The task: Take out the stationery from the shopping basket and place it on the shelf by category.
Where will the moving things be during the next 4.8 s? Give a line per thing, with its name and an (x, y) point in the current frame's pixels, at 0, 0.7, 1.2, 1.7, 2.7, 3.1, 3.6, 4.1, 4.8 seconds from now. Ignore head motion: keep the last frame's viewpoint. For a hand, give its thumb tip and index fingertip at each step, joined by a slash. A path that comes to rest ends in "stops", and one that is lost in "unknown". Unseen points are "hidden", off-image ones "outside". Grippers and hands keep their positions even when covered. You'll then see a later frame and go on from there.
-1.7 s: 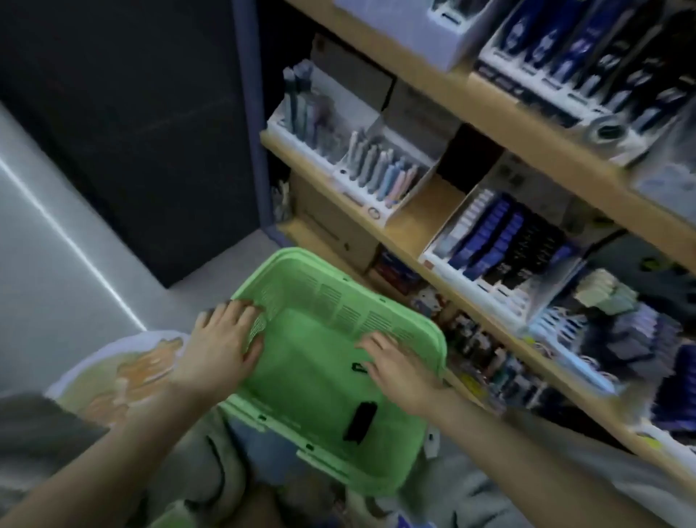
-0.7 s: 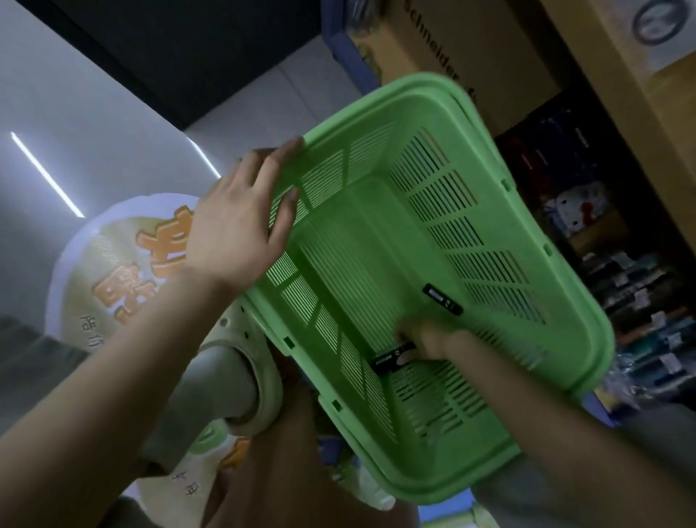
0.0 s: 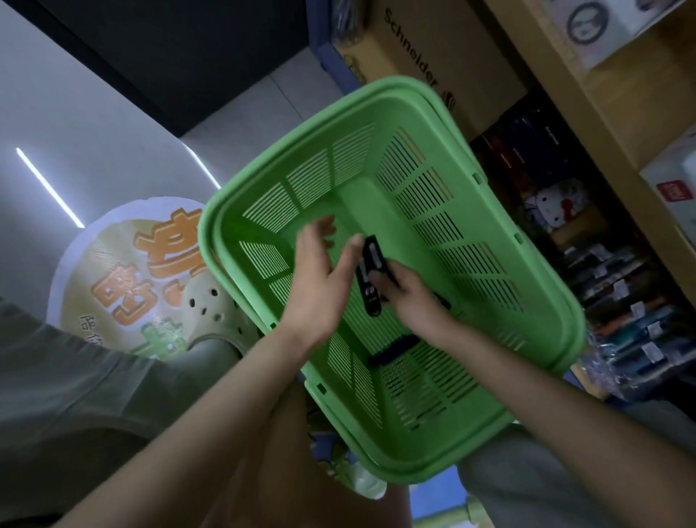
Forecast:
black lead case with yellow stripe: (443, 302) (420, 287) (394, 310) (400, 314) (423, 333) (612, 428) hidden hidden hidden
blue lead refill case: hidden hidden hidden hidden (388, 283) (522, 304) hidden hidden hidden
blue lead refill case: hidden hidden hidden hidden (399, 336) (516, 371) hidden hidden hidden
black lead refill case: (374, 267) (339, 250) (348, 252) (340, 257) hidden hidden hidden hidden hidden
black lead refill case: (369, 292) (320, 245) (331, 247) (323, 253) (354, 278) (463, 287) hidden hidden hidden
clear lead refill case: hidden (330, 216) (343, 221) (337, 225) hidden hidden hidden hidden hidden
left hand: (359, 232)/(339, 215) (347, 244)/(351, 242) (358, 248)/(361, 243) (348, 254)/(351, 247) (401, 269)/(385, 296) (551, 273)/(539, 304) unknown
right hand: (366, 268)/(355, 271) (423, 291)/(423, 277) (406, 313)/(400, 315) (393, 361)/(393, 343) (387, 302)/(370, 291) (629, 350)/(567, 356) unknown

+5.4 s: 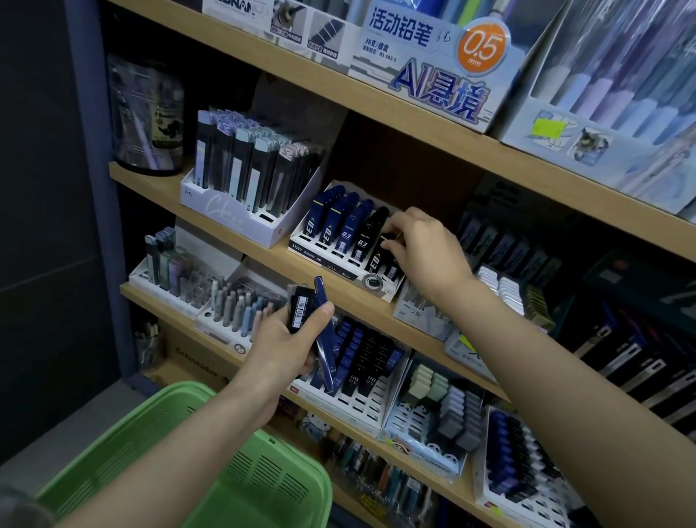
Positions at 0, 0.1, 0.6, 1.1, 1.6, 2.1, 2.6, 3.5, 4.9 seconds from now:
blue lead refill case: (325, 321) (326, 322) (333, 329) (331, 279) (291, 249) (259, 276) (315, 208) (314, 222) (343, 224)
blue lead refill case: (326, 363) (327, 364) (322, 382) (292, 356) (228, 297) (205, 296) (190, 306) (200, 322) (227, 323)
black lead refill case: (300, 310) (301, 311) (306, 320) (265, 306) (205, 258) (187, 256) (172, 270) (186, 286) (181, 293)
left hand: (330, 304)/(335, 322) (330, 306)/(336, 321) (338, 321)/(333, 339) (299, 299)/(307, 323) (244, 249)/(247, 279) (219, 250)/(230, 269) (206, 261)/(213, 286) (221, 280)/(222, 308) (217, 287)/(226, 292)
right hand: (384, 237)/(385, 221) (379, 232)/(380, 213) (321, 304)/(319, 317) (341, 264)/(338, 263) (296, 243)/(307, 244) (241, 272)/(237, 269) (310, 189)/(310, 185) (309, 206)/(312, 190) (348, 210)/(345, 202)

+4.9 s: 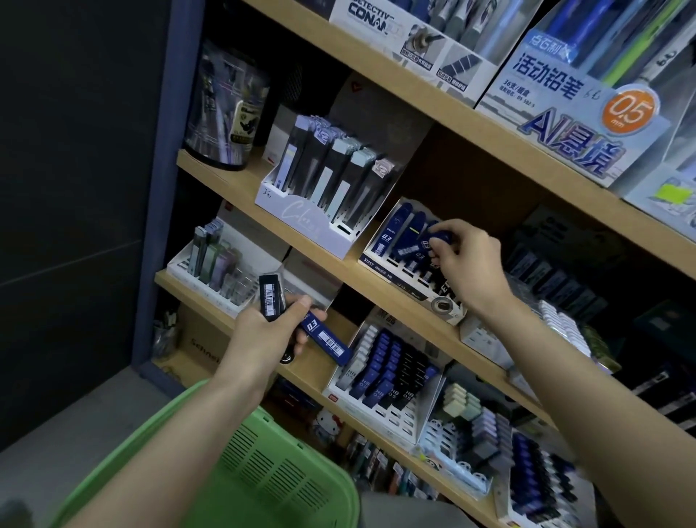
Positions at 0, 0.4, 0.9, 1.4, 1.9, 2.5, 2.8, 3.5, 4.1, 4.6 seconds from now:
blue lead refill case: (422, 245) (413, 246) (404, 239) (400, 240) (408, 239) stops
blue lead refill case: (324, 337) (324, 338) (324, 334) (327, 330) (350, 353) (424, 249) stops
black lead refill case: (271, 300) (270, 300) (268, 298) (269, 299) (294, 308) (305, 320) (306, 322) (322, 331) (325, 332) (314, 322)
left hand: (308, 298)/(313, 304) (307, 297)/(313, 303) (305, 296)/(312, 302) (306, 292)/(316, 301) (329, 311)/(334, 303) (335, 323)/(323, 338) (334, 328)/(328, 340) (346, 343)/(358, 343) (356, 336)/(368, 340) (338, 321)/(349, 319)
right hand: (435, 234)/(429, 225) (419, 228)/(412, 228) (410, 230)/(413, 218) (392, 238)/(398, 227) (333, 350)/(333, 332) (431, 231)/(431, 227) (427, 243)/(427, 228) (371, 284)/(364, 270) (369, 321)/(365, 301) (343, 358)/(342, 354)

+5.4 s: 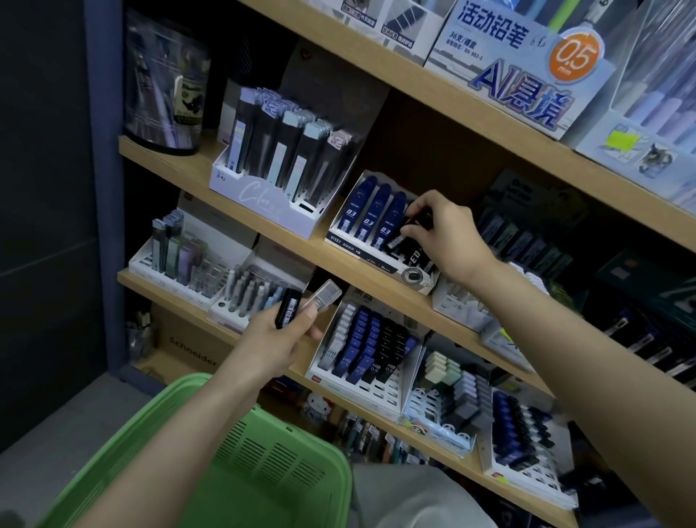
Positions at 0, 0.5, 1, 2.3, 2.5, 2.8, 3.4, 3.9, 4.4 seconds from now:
black lead refill case: (287, 309) (286, 307) (288, 309) (310, 323) (325, 332) (363, 348) (425, 328) (453, 330) (445, 321)
clear lead refill case: (322, 297) (319, 295) (320, 297) (350, 317) (375, 322) (441, 339) (512, 287) (515, 295) (527, 303)
left hand: (312, 306)/(323, 313) (309, 302)/(320, 304) (312, 302)/(321, 310) (342, 323)/(345, 336) (372, 331)/(360, 333) (397, 354)/(397, 344) (438, 325)/(436, 340) (463, 336)/(476, 337) (460, 323)/(444, 310)
right hand: (402, 224)/(407, 212) (411, 225)/(399, 217) (403, 233)/(401, 217) (352, 313)/(350, 313) (381, 314)/(377, 315) (459, 321)/(453, 319) (508, 280)/(506, 271) (518, 268)/(510, 272) (449, 360)/(451, 356)

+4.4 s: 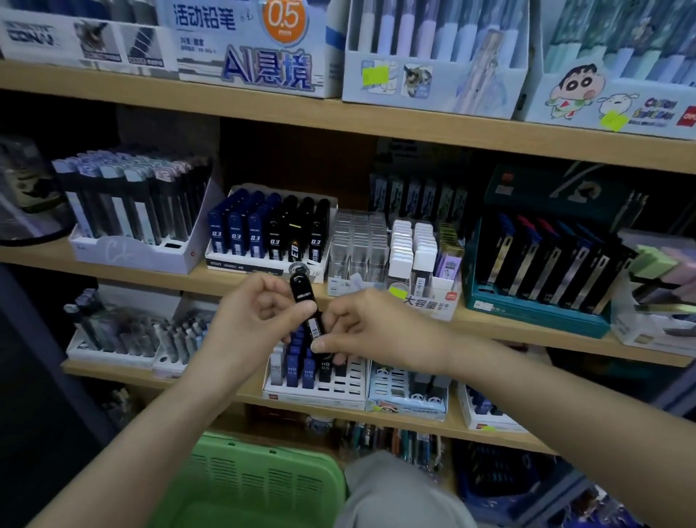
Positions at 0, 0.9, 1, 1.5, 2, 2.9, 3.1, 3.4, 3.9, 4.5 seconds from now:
black lead refill case: (308, 308) (309, 234) (308, 236) (313, 239) (311, 241) (317, 216) stops
left hand: (312, 306)/(298, 299) (287, 280)/(288, 247) (289, 282)/(290, 247) (288, 282)/(288, 250) (288, 283)/(289, 251) (322, 261)/(326, 211) (352, 271)/(364, 208) (342, 269)/(363, 212) (341, 267)/(363, 211) (409, 269)/(425, 222)
right hand: (310, 346)/(320, 340) (314, 214)/(314, 209) (310, 219)/(311, 213) (309, 229)/(309, 219) (312, 237)/(306, 220) (377, 242)/(395, 205) (396, 304)/(404, 232) (408, 296)/(410, 227) (404, 273)/(428, 205) (452, 250)/(446, 226)

